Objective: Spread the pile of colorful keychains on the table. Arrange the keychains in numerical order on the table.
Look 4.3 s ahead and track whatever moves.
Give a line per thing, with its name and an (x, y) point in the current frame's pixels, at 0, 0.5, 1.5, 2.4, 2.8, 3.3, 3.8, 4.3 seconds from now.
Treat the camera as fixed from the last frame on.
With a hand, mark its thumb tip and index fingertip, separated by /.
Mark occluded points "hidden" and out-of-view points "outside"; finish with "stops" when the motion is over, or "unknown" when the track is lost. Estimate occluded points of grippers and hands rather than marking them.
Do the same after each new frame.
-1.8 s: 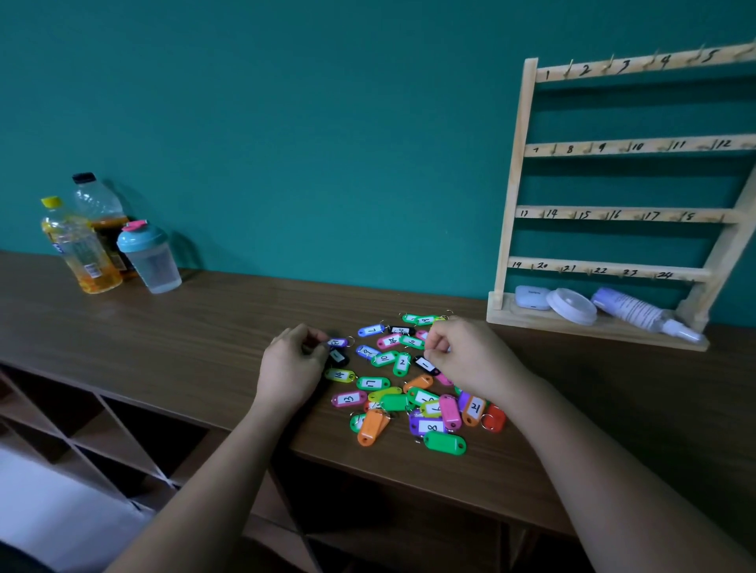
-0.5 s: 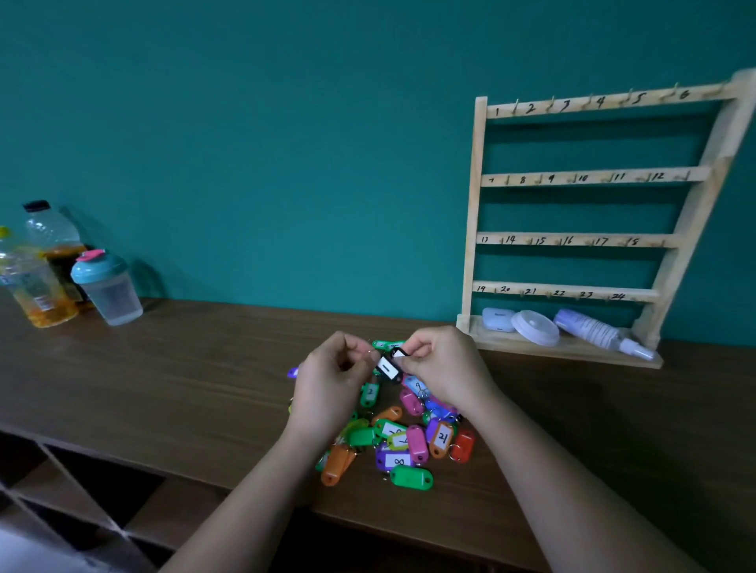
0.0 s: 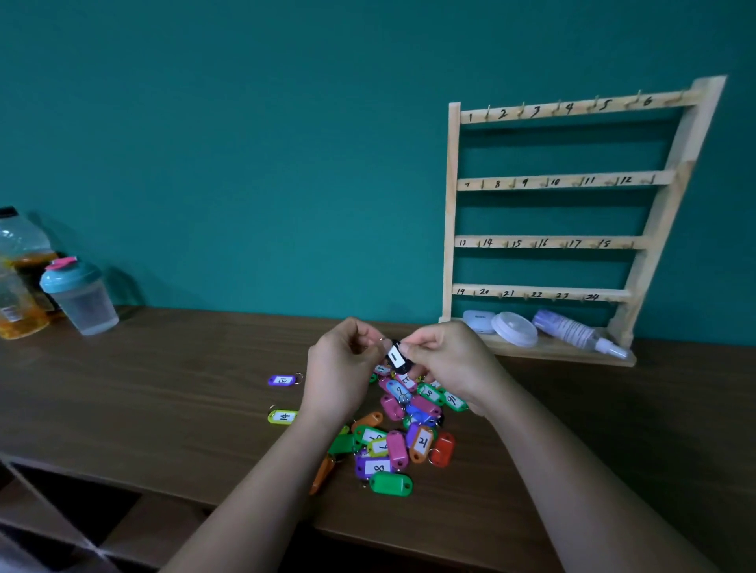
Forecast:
black keychain marked 1: (398, 359) (415, 356) (487, 379) stops
left hand: (384, 341)/(379, 344) (410, 339)/(399, 340) (357, 342)/(354, 331) (320, 367)/(323, 359) (357, 381)/(352, 369) (362, 379)/(352, 378) (352, 385)/(346, 381) (360, 368)/(352, 371)
right hand: (405, 346)/(399, 350) (413, 353)/(416, 347) (488, 371)/(493, 376) (427, 376)/(418, 374) (411, 380)/(405, 375) (406, 380)/(399, 377) (402, 381)/(395, 377) (382, 380)/(385, 376)

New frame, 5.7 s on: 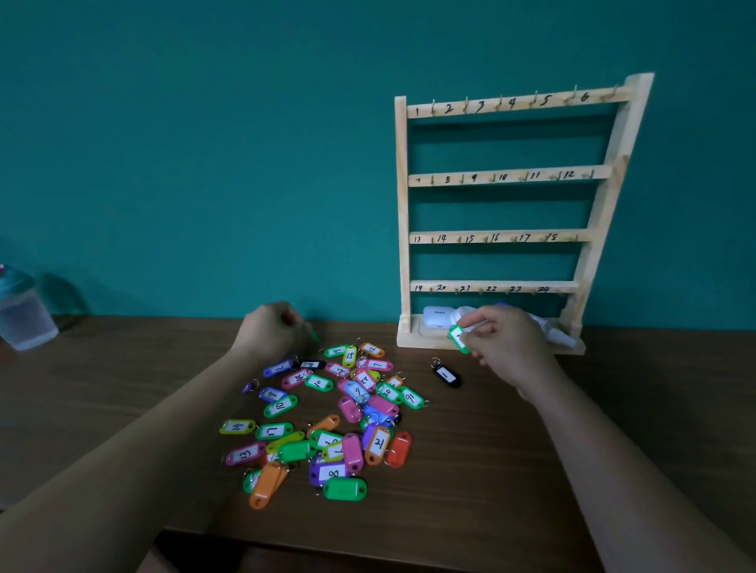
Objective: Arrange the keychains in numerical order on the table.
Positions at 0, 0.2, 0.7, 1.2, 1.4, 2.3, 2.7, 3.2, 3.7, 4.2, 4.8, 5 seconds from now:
black keychain marked 1: (446, 375) (446, 375) (446, 375) (446, 375) (446, 375) (446, 369) (443, 367) (442, 367) (438, 360) stops
green keychain marked 2: (458, 339) (462, 345) (481, 366) (477, 375) (476, 375) hidden hidden hidden hidden hidden hidden hidden
green numbered keychain: (312, 334) (348, 318) (463, 352) (471, 368) (471, 367) (463, 365) (461, 364) (464, 360) (463, 363) stops
left hand: (307, 328)/(298, 331) (338, 312)/(328, 316) (446, 348)/(449, 342) (460, 356)/(464, 357) (457, 354)/(460, 357) (453, 376)/(450, 364) (443, 373)/(445, 363) (440, 373)/(442, 362) (347, 373)/(351, 370) (315, 385)/(325, 376) (341, 389)/(354, 383) (341, 387)/(346, 385)
right hand: (461, 337)/(459, 328) (465, 342)/(464, 334) (479, 357)/(484, 358) (478, 362)/(482, 367) (482, 362)/(483, 368) (471, 371)/(480, 372) (452, 364)/(473, 351) (458, 353)/(477, 348) (436, 359)/(450, 363) (392, 372)/(377, 355) (381, 382)/(372, 363) (382, 378)/(377, 367)

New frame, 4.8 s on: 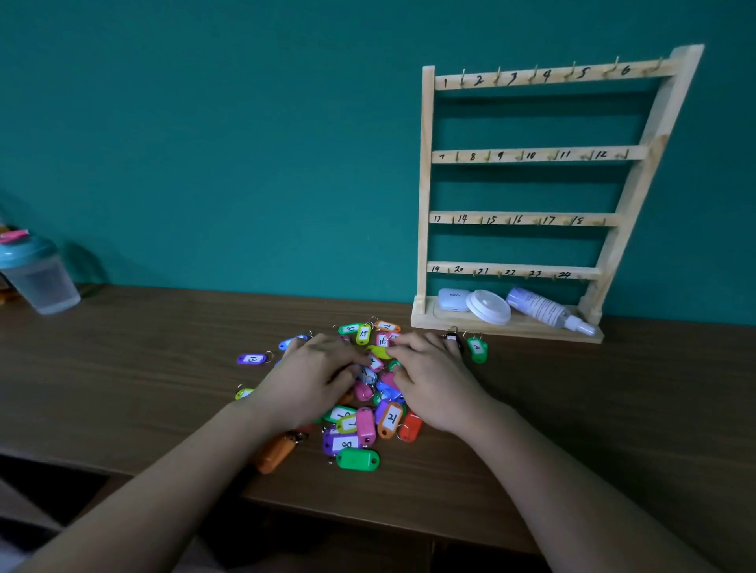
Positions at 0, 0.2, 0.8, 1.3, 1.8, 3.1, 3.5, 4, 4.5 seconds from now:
pink numbered keychain: (395, 382) (395, 382) (395, 382) (395, 382) (395, 382) (392, 380) (398, 377) (409, 371) (408, 380)
left hand: (355, 365)/(367, 360) (355, 362)/(359, 361) (378, 350)/(379, 340) (367, 356)/(374, 347) (377, 363)/(407, 347) (345, 395)/(356, 387) (344, 398)/(354, 388) (347, 366)/(350, 358) (342, 369)/(339, 361)
right hand: (395, 360)/(386, 341) (396, 356)/(390, 346) (413, 354)/(409, 341) (421, 358)/(411, 348) (429, 364)/(421, 359) (389, 378)/(393, 376) (396, 379)/(395, 367) (411, 373)/(411, 370) (421, 375)/(411, 371)

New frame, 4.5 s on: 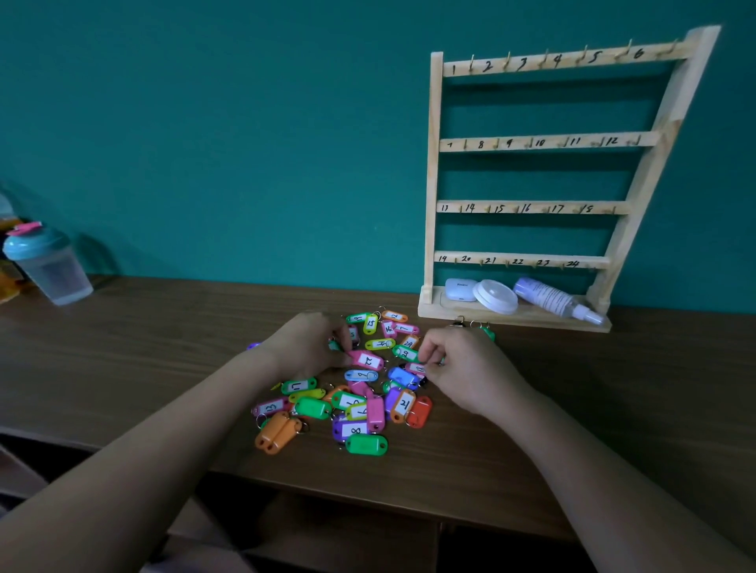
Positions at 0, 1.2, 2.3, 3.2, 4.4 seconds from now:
pink keychain marked 22: (367, 359) (357, 359) hidden (351, 361) (351, 361)
blue keychain: (403, 377) (403, 377) (379, 371) stops
red keychain: (418, 411) (418, 411) (418, 411) (428, 418) (447, 418)
orange keychain marked 21: (403, 405) (403, 405) (403, 405) (403, 405) (421, 415)
left hand: (350, 358)/(347, 350) (338, 372)/(354, 361) (374, 391)/(392, 375) (395, 429)/(396, 395) (393, 438)/(397, 417)
right hand: (429, 363)/(418, 359) (419, 377)/(409, 363) (430, 375)/(418, 372) (423, 425)/(418, 387) (444, 431)/(445, 416)

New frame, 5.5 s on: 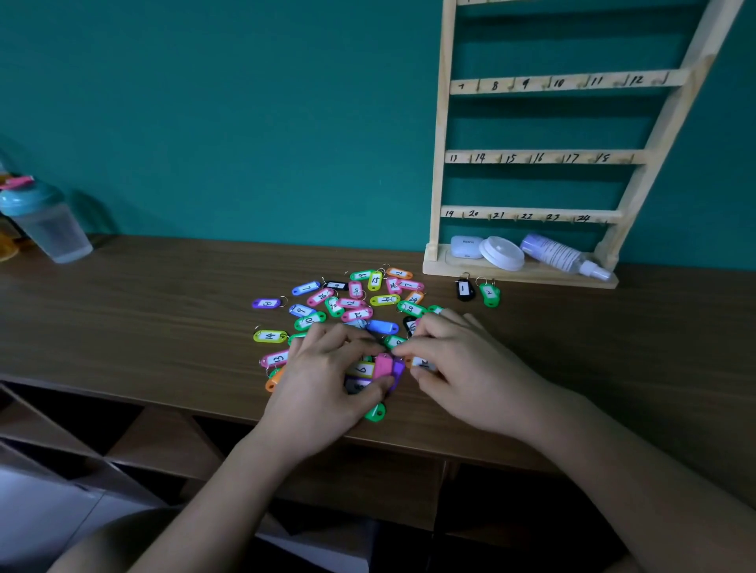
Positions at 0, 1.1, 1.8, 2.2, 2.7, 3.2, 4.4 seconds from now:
pink keychain marked 11: (383, 367) (399, 384) (410, 398) stops
green keychain with white label: hidden hidden (347, 351) (347, 351) (342, 349) (297, 325) (219, 329)
left hand: (389, 381)/(384, 352) (384, 376)/(380, 358) (362, 357)/(364, 342) (322, 358)/(330, 336) (342, 356)/(336, 347) (298, 330)/(289, 333) (244, 335)/(240, 324)
right hand: (411, 363)/(388, 349) (415, 374)/(411, 366) (387, 365)/(392, 357) (390, 368)/(396, 360) (372, 342)/(370, 341) (376, 343)/(379, 342) (384, 329)/(375, 328)

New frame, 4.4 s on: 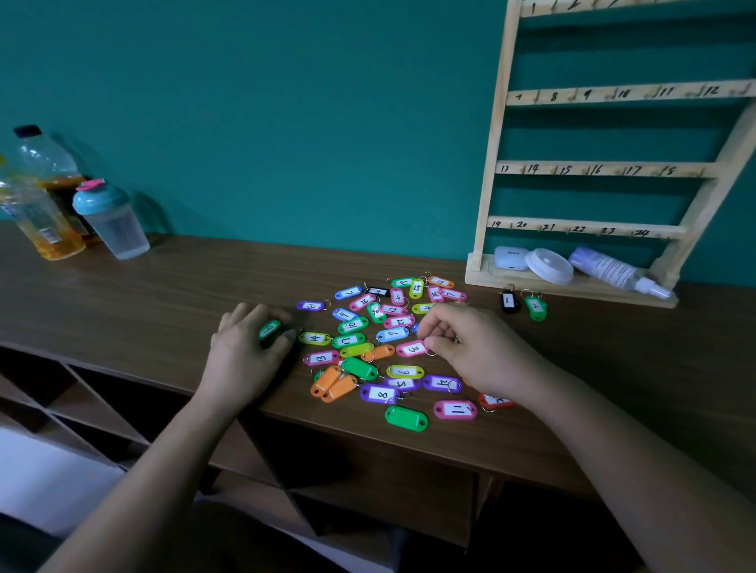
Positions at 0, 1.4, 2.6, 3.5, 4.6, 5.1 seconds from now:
bright green keychain: (359, 369) (359, 369) (365, 346) (353, 349) (353, 349) (361, 337)
yellow-green keychain: (357, 350) (367, 338) stops
left hand: (290, 336)/(288, 325) (389, 343)/(379, 341) (353, 351)/(355, 339) (356, 331)/(371, 315) (349, 347)/(349, 333) (352, 338)/(351, 328)
right hand: (429, 338)/(421, 337) (414, 362)/(414, 354) (418, 350)/(424, 345) (419, 348)/(424, 343) (421, 348)/(426, 344) (426, 352)/(426, 342)

